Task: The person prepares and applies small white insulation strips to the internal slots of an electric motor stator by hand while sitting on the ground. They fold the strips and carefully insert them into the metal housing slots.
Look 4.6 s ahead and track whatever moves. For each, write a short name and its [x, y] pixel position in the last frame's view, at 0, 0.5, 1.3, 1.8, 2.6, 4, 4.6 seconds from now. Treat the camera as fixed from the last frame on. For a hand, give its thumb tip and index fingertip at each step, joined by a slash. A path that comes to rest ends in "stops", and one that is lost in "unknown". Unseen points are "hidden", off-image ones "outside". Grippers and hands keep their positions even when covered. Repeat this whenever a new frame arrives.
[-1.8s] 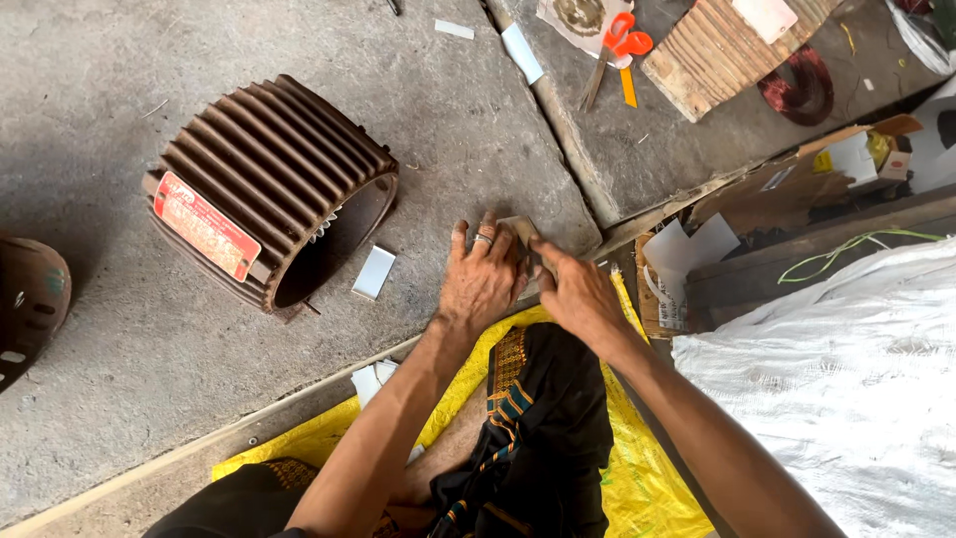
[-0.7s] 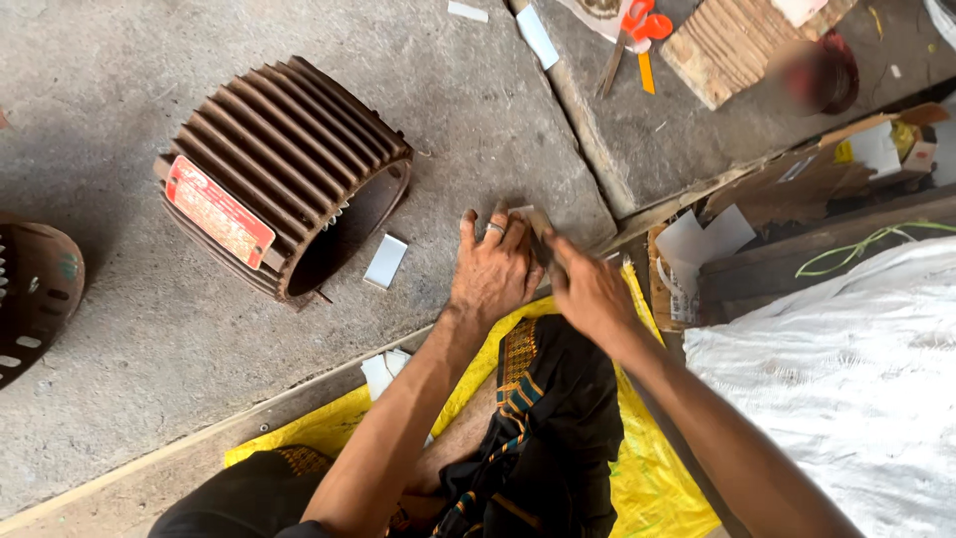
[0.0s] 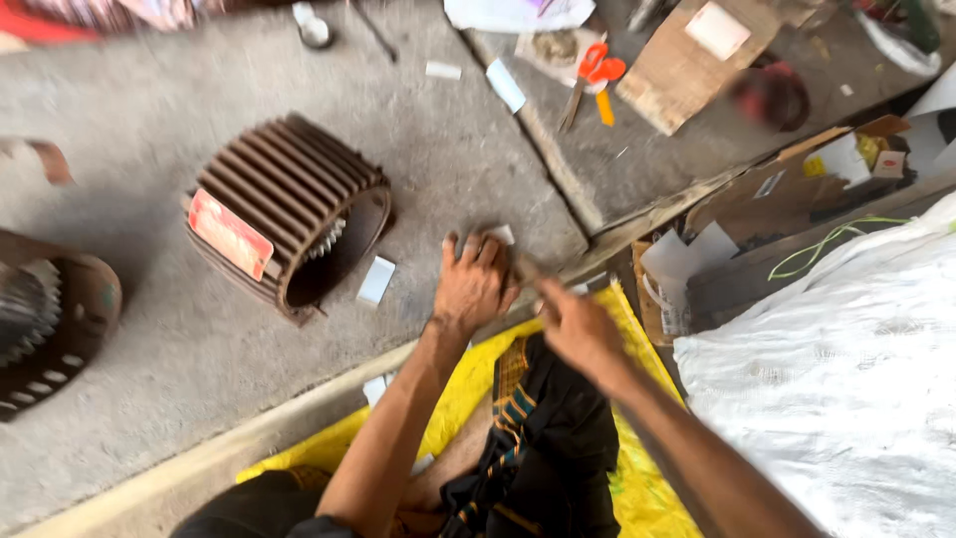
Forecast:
steel ruler: [532, 278] [527, 419] [606, 469] [606, 469] [606, 469] [580, 299] [579, 270]
white insulation strip: [500, 236] [532, 271] [564, 330] [583, 376] [589, 386] [493, 254] [507, 248]
left hand: [516, 282]/[498, 249] [532, 302]/[527, 274] [553, 340]/[548, 333] [582, 355]/[578, 355] [597, 395]/[595, 368] [496, 245]/[458, 215] [502, 237]/[466, 188]
right hand: [539, 320]/[538, 290] [520, 419]/[524, 393] [592, 338]/[578, 312] [607, 353]/[591, 351] [612, 388]/[619, 365] [582, 346]/[579, 312] [579, 300]/[578, 277]

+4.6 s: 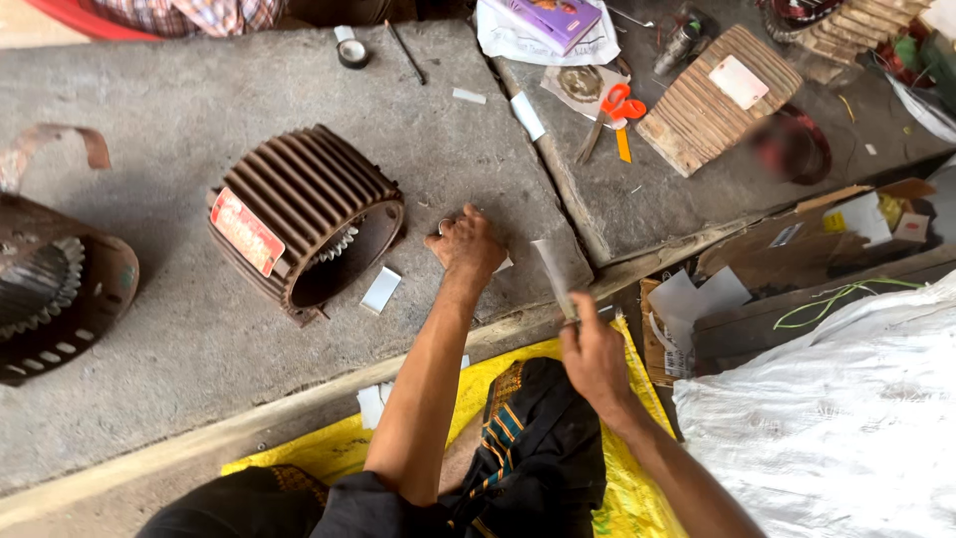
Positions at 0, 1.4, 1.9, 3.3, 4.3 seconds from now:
steel ruler: [560, 284] [511, 269] [508, 279] [507, 281] [505, 288]
left hand: [498, 252]/[467, 204] [504, 252]/[472, 210] [512, 305]/[498, 273] [522, 315]/[504, 272] [513, 307]/[494, 261]
right hand: [563, 316]/[564, 293] [527, 287]/[520, 267] [521, 282]/[515, 260] [521, 273]/[514, 252] [521, 288]/[518, 269]

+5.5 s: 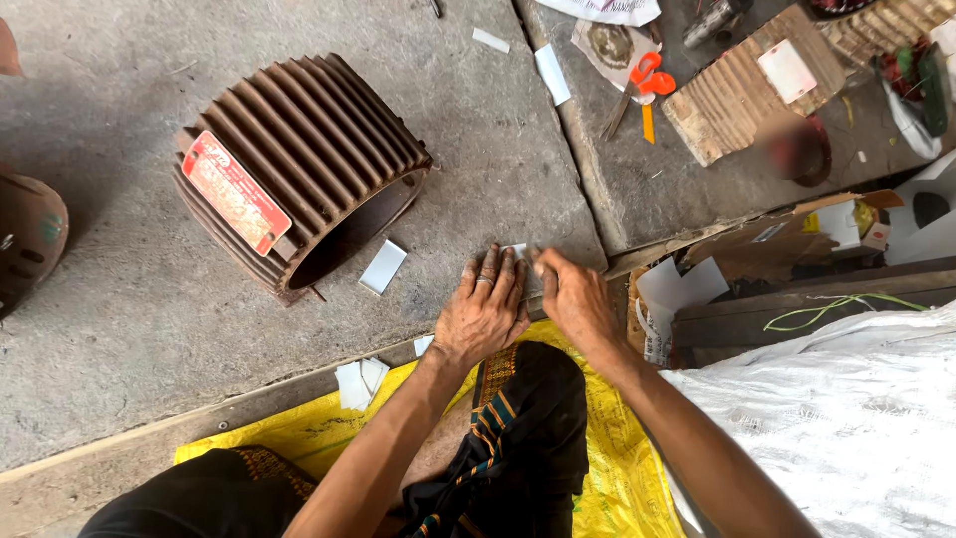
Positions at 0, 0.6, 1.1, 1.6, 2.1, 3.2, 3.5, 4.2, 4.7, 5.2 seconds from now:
steel ruler: [533, 281] [532, 285] [541, 290] [555, 405] hidden outside outside hidden hidden [546, 447]
white insulation strip: [515, 251] [519, 251] [517, 252] [502, 356] [530, 450] [446, 298] hidden hidden hidden hidden
white insulation strip: [382, 266] [382, 266] [382, 266] [382, 266] [382, 266] [382, 266] [408, 279] [519, 439] [505, 414] [515, 257]
left hand: [530, 312]/[518, 259] [523, 306]/[513, 256] [517, 309]/[513, 258] [504, 360]/[493, 354] [537, 441]/[523, 430] [348, 456]/[345, 436] [386, 457]/[380, 435] [527, 447]/[516, 429] [526, 433]/[518, 426] [521, 287]/[524, 270]
right hand: [543, 265]/[540, 263] [542, 266]/[542, 268] [553, 289]/[555, 288] [556, 382]/[559, 359] [539, 427]/[530, 418] [436, 306]/[445, 283] [430, 265]/[432, 258] [553, 447]/[553, 412] [532, 418]/[528, 407] [551, 409]/[543, 398]

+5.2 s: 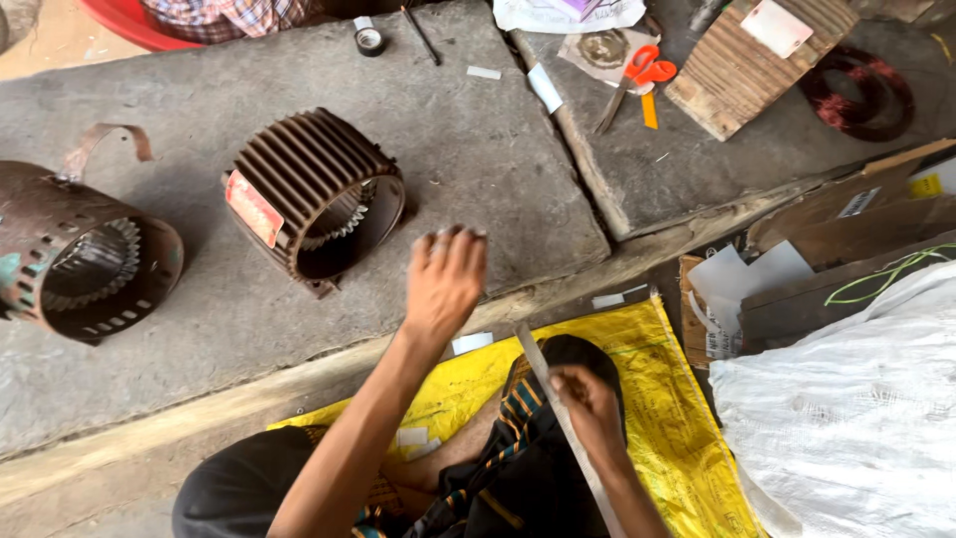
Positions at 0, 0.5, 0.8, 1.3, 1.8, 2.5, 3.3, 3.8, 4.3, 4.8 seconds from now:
steel ruler: [568, 426] [537, 354] [555, 354] [564, 258] [549, 248] [549, 254] [549, 252] [550, 256] stops
white insulation strip: [475, 235] [510, 225] [500, 226] [507, 224] stops
left hand: [474, 258]/[472, 242] [533, 258]/[523, 231] [528, 253]/[511, 232] [524, 258]/[514, 223] [527, 265]/[516, 231] [533, 268]/[522, 230] stops
right hand: [554, 381]/[549, 373] [541, 381]/[548, 349] [546, 361]/[555, 335] [558, 270]/[561, 244] [542, 245]/[539, 224] [535, 239]/[531, 219] [538, 240]/[534, 219] [539, 241]/[534, 219] [547, 256]/[547, 238] [545, 260]/[547, 243]

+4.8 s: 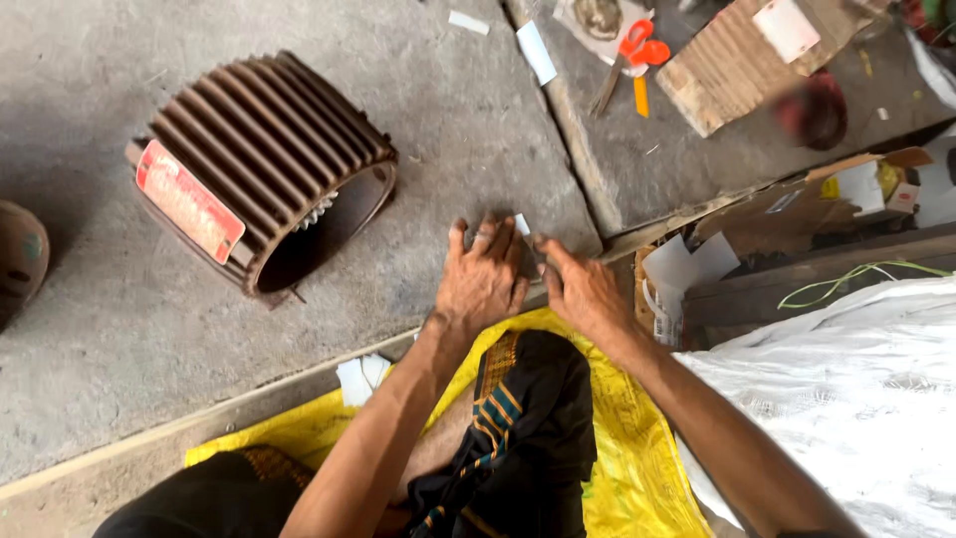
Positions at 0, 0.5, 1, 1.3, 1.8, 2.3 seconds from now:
steel ruler: [535, 263] [535, 260] [540, 259] [536, 256] [533, 255] [624, 390]
right hand: [543, 271]/[543, 250] [543, 267]/[541, 246] [547, 263]/[546, 242] [541, 256]/[539, 231] [538, 251]/[536, 226] [542, 272]/[545, 250]

